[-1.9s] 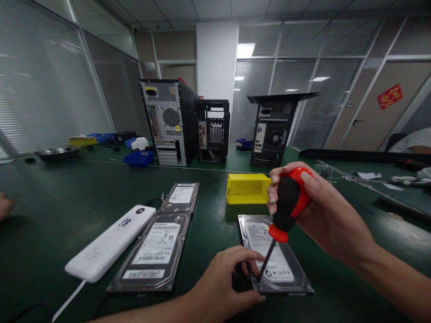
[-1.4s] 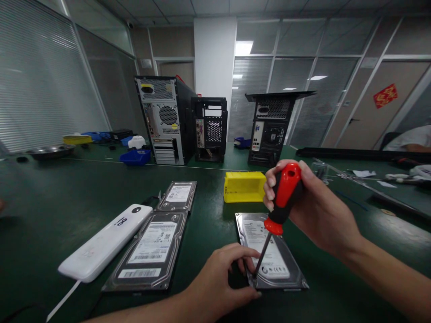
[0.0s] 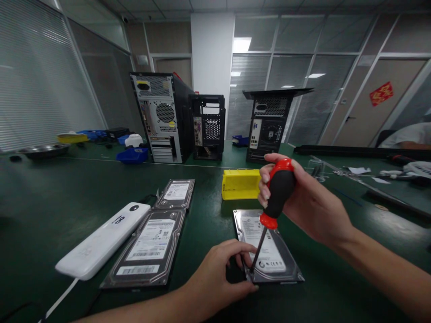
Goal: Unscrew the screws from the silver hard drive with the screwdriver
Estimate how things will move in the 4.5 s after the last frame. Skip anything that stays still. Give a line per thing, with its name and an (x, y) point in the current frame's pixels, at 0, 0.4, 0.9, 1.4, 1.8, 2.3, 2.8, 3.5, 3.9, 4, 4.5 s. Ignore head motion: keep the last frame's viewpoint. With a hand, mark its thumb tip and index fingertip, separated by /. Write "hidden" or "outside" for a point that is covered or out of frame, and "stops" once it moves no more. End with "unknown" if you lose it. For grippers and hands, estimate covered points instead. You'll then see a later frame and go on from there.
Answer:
red and black screwdriver: (275, 204) (279, 205) (278, 203) (278, 203) (274, 203) (275, 205) (274, 205) (272, 204) (269, 202) (268, 205) (266, 205)
right hand: (290, 163)/(271, 162) (294, 162)/(273, 164) (291, 161)/(275, 164) (280, 171)/(277, 165) (278, 175)/(273, 165) (288, 171)/(271, 166) (283, 170)/(270, 175) (292, 162)/(268, 166) (275, 165)/(264, 174) (285, 159)/(264, 168) (282, 166)/(260, 168)

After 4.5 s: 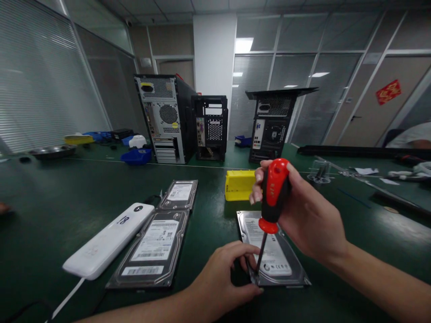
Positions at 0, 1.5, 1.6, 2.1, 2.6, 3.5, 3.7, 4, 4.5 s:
right hand: (288, 167)/(266, 169) (294, 162)/(262, 177) (295, 160)/(261, 172) (292, 162)/(259, 170) (293, 163)/(259, 173) (287, 171)/(262, 175) (290, 169)/(264, 171) (285, 172)/(261, 175) (287, 168)/(260, 176)

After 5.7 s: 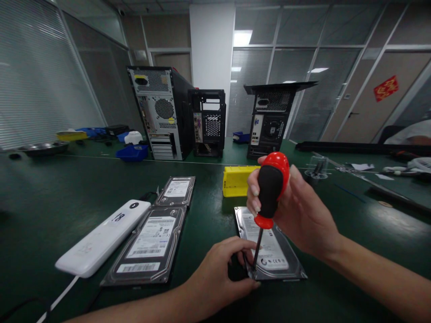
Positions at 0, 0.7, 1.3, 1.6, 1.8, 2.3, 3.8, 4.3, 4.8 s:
red and black screwdriver: (269, 204) (273, 205) (270, 201) (269, 199) (269, 204) (269, 202) (280, 206) stops
right hand: (285, 167)/(258, 170) (284, 171)/(263, 181) (280, 169)/(260, 171) (273, 171)/(263, 168) (284, 165)/(258, 165) (281, 164)/(263, 164) (294, 162)/(271, 171) (288, 161)/(268, 166) (294, 158)/(271, 165)

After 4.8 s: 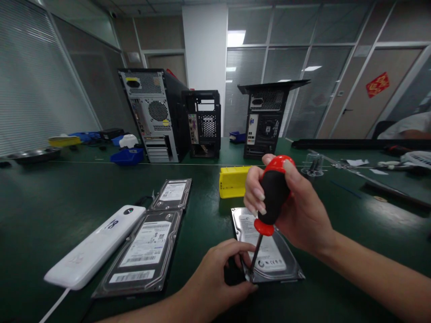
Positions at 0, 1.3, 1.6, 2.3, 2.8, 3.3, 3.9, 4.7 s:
red and black screwdriver: (270, 207) (263, 207) (262, 210) (265, 204) (263, 201) (268, 205) (278, 206) (276, 210)
left hand: (255, 293)/(258, 255) (257, 295)/(259, 254) (256, 295)/(259, 254) (255, 293)/(259, 255) (255, 291)/(258, 255) (256, 293)/(258, 255) (261, 301)/(261, 256) (261, 301)/(260, 255)
right hand: (284, 159)/(262, 167) (275, 164)/(254, 163) (284, 157)/(248, 170) (266, 167)/(249, 158) (249, 175)/(247, 150) (284, 157)/(267, 166) (301, 158)/(274, 169) (288, 164)/(272, 158)

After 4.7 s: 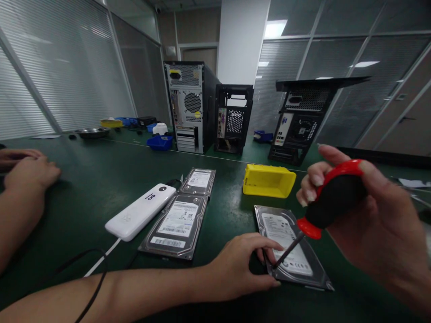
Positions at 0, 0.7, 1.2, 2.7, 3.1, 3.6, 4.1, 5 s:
red and black screwdriver: (323, 210) (322, 209) (319, 206) (325, 206) (325, 208) (318, 207) (308, 204) (313, 208)
left hand: (283, 296)/(285, 254) (281, 295)/(284, 255) (282, 294)/(286, 256) (278, 291)/(283, 250) stops
right hand: (350, 165)/(325, 157) (369, 158)/(323, 160) (364, 154)/(314, 160) (335, 171)/(320, 173) (364, 166)/(328, 169) (362, 158)/(314, 163) (343, 162)/(302, 159) (354, 166)/(309, 161)

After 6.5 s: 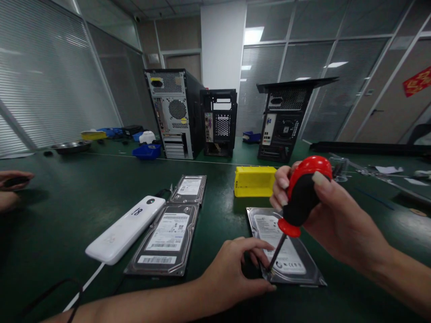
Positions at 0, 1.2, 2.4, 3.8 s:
red and black screwdriver: (298, 209) (298, 210) (298, 208) (306, 214)
left hand: (280, 299)/(274, 252) (286, 298)/(273, 261) (287, 299)/(273, 254) (281, 297)/(265, 233)
right hand: (310, 177)/(287, 180) (312, 187)/(290, 200) (314, 182)/(287, 174) (334, 179)/(302, 178)

